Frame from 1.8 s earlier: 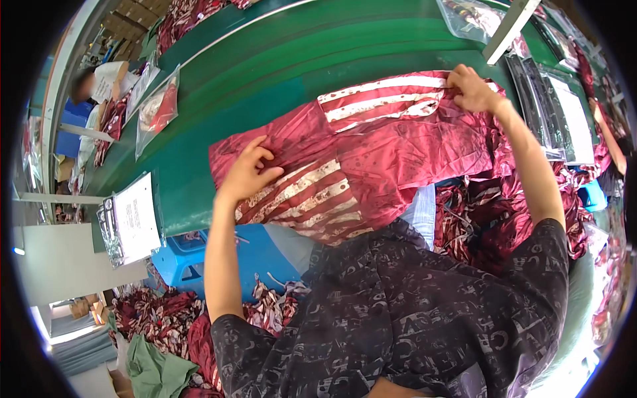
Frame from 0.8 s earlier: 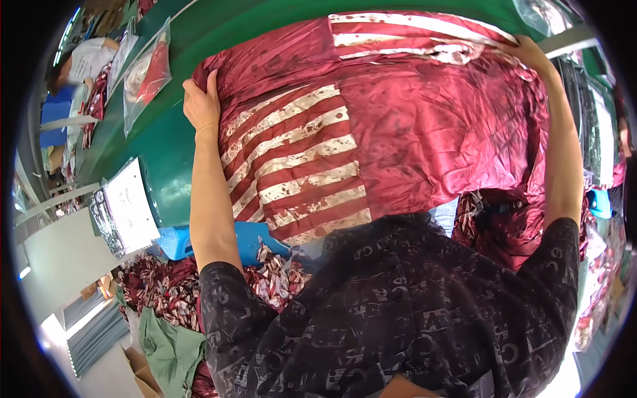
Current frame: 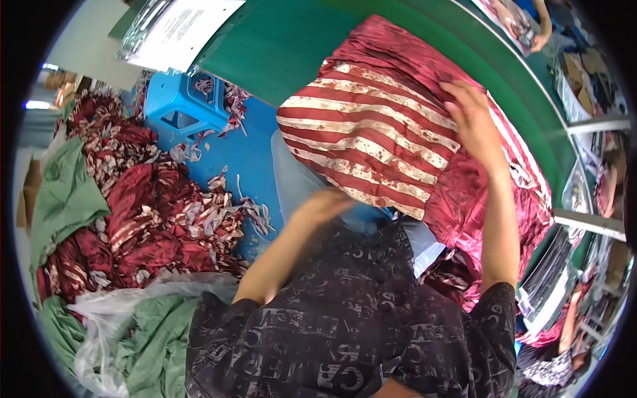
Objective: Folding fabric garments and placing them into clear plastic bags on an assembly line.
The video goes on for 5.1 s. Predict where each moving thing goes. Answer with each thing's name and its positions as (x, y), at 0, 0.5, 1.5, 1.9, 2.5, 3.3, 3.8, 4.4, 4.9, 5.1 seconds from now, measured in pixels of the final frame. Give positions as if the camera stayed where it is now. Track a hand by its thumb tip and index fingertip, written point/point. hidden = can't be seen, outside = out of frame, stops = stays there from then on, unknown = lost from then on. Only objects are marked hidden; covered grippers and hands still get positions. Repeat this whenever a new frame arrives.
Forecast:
red and white striped costume: (418, 144) (412, 133) (465, 178) (460, 173) (454, 174) (446, 175) (465, 190) (457, 171) (455, 172) (444, 166)
left hand: (345, 202)/(349, 180) (208, 107)/(213, 100) (441, 142)/(448, 132) (318, 120)/(328, 110) (339, 104)/(337, 104) (356, 113)/(368, 94) (353, 110)/(367, 87) (353, 72)/(366, 68) (344, 78)/(357, 53) (323, 89)/(328, 64)

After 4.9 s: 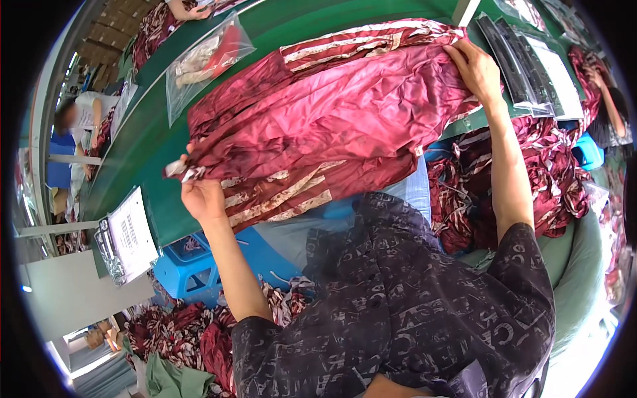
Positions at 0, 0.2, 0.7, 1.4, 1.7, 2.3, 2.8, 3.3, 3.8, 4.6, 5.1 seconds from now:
red and white striped costume: (333, 119) (336, 121) (324, 119) (322, 98) (340, 100) (355, 100) (352, 97) (353, 100) (334, 109) (250, 122) (245, 146)
left hand: (208, 168)/(199, 145) (217, 181)/(206, 162) (218, 229)/(223, 210) (171, 127)/(174, 138) (202, 137)/(200, 145) (194, 145)/(186, 146) (189, 146)/(183, 140) (319, 104)/(317, 96) (340, 94)/(334, 86) (195, 189)/(216, 159) (193, 189)/(200, 178)
right hand: (447, 52)/(453, 52) (432, 63)/(436, 59) (430, 145)/(413, 126) (396, 37)/(394, 29) (394, 65)/(403, 57) (447, 67)/(461, 65) (454, 64)/(464, 65) (449, 50)/(477, 51) (458, 53)/(472, 60) (173, 151)/(182, 130) (222, 93)/(224, 78)

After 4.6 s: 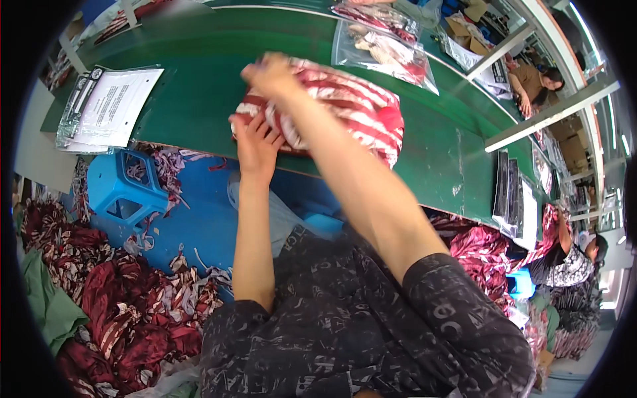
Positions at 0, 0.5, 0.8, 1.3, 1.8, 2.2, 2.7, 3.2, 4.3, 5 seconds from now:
red and white striped costume: (333, 107) (308, 120) (302, 124) (302, 129) (279, 125) (277, 117) (262, 123) (262, 123) (273, 145) (270, 152)
clown mask in clear bag: (385, 54) (385, 54) (385, 54) (385, 54) (385, 54) (385, 54) (423, 70) (426, 81) (270, 123) (270, 119)
left hand: (244, 116)/(272, 110) (247, 114)/(246, 112) (242, 121)/(239, 118) (222, 133)/(201, 127) (313, 213)/(306, 195) (263, 99)/(254, 84) (275, 126)/(267, 102) (380, 145)/(364, 110) (253, 127)/(235, 103) (246, 134)/(235, 112)
right hand: (257, 70)/(271, 64) (320, 69)/(327, 61) (287, 74)/(295, 73) (283, 85)/(297, 86) (246, 148)/(245, 132) (328, 108)/(315, 96) (424, 82)/(425, 76) (472, 22)/(461, 29) (224, 85)/(243, 72) (221, 92)/(239, 78)

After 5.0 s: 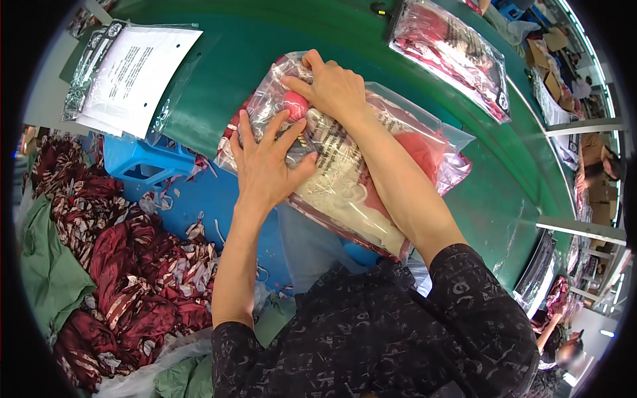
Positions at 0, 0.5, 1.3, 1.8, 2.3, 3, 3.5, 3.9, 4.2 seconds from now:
red and white striped costume: (333, 174) (341, 164) (351, 163) (359, 174) (460, 199) (430, 199) (420, 187) (384, 142) (333, 83)
clown mask in clear bag: (353, 159) (354, 155) (372, 158) (397, 176) (483, 209) (460, 216) (439, 194) (408, 151) (342, 89)
clear packaging bag with printed insert: (131, 80) (131, 80) (131, 80) (121, 74) (129, 70) (332, 116) (320, 92) (312, 59) (317, 55)
left hand: (312, 154)/(303, 120) (214, 148)/(232, 120) (260, 111)/(256, 119) (177, 76)/(174, 69) (159, 80)/(159, 79) (357, 143)/(360, 135) (349, 114)/(353, 107) (372, 120)/(376, 109) (386, 121)/(390, 112)
right hand: (286, 79)/(315, 64) (292, 75)/(320, 64) (271, 110)/(291, 82) (308, 153)/(307, 128) (463, 166)/(469, 152) (401, 178)/(403, 161) (364, 153)/(367, 136) (337, 107)/(330, 92) (282, 42)/(290, 32)

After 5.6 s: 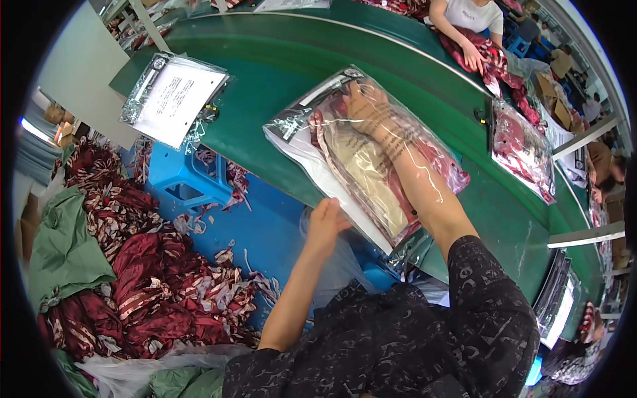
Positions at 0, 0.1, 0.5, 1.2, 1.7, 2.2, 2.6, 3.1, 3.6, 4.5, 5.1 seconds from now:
red and white striped costume: (378, 164) (377, 167) (377, 163) (373, 157) (371, 165) (358, 164) (383, 161) (394, 176) (382, 169) (370, 173) (360, 171)
clown mask in clear bag: (386, 164) (382, 164) (380, 160) (375, 155) (374, 160) (359, 158) (386, 161) (396, 171) (383, 165) (369, 167) (361, 166)
clear packaging bag with printed insert: (363, 154) (361, 160) (361, 152) (357, 150) (359, 154) (353, 153) (376, 151) (383, 164) (378, 160) (367, 162) (357, 160)
left hand: (336, 201)/(344, 204) (335, 203)/(343, 206) (335, 194)/(342, 198) (337, 188)/(347, 189) (346, 187)/(348, 189) (362, 192)/(342, 182) (345, 191)/(336, 181) (335, 185)/(339, 174) (388, 229)/(372, 202) (342, 222)/(313, 200) (315, 227)/(295, 212)
right hand: (346, 96)/(353, 88) (348, 101)/(354, 93) (331, 98)/(344, 81) (308, 136)/(303, 120) (327, 109)/(337, 92) (317, 115)/(317, 102) (341, 139)/(346, 118) (363, 167)/(368, 153) (441, 181)/(447, 164) (419, 191)/(433, 174) (420, 195)/(433, 187)

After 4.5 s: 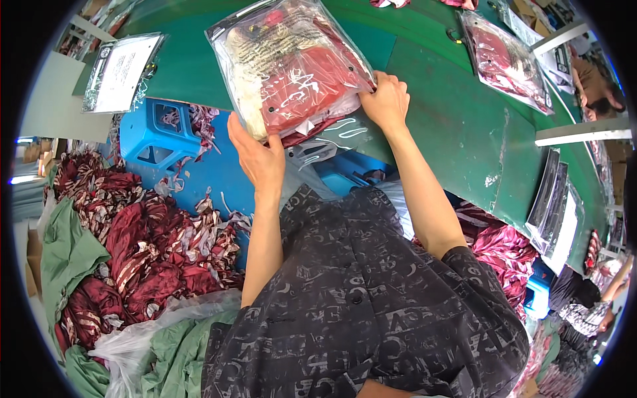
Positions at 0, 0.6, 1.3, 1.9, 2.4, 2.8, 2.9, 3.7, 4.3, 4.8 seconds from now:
red and white striped costume: (297, 78) (285, 78) (267, 74) (273, 66) (266, 59) (262, 69) (263, 68) (262, 69) (264, 61) (264, 64)
clown mask in clear bag: (295, 72) (285, 73) (265, 66) (271, 60) (264, 55) (260, 64) (261, 62) (260, 60) stops
clear packaging bag with printed insert: (291, 68) (280, 68) (261, 65) (268, 58) (262, 55) (256, 62) (258, 62) (258, 59) (258, 52) (260, 54)
left hand: (276, 134)/(237, 116) (251, 146)/(229, 135) (261, 135)/(221, 123) (239, 122)/(223, 117) (233, 144)/(233, 136) (229, 138)/(231, 126) (230, 138)/(231, 125) (214, 162)/(211, 132) (287, 91)/(310, 68) (295, 91)/(311, 64)
right hand: (363, 90)/(379, 72) (361, 93)/(377, 83) (321, 99)/(341, 51) (338, 68)/(361, 44) (346, 64)/(348, 51) (340, 85)/(342, 66) (335, 83)/(338, 64) (350, 92)/(359, 74) (344, 100)/(341, 84) (336, 102)/(330, 81)

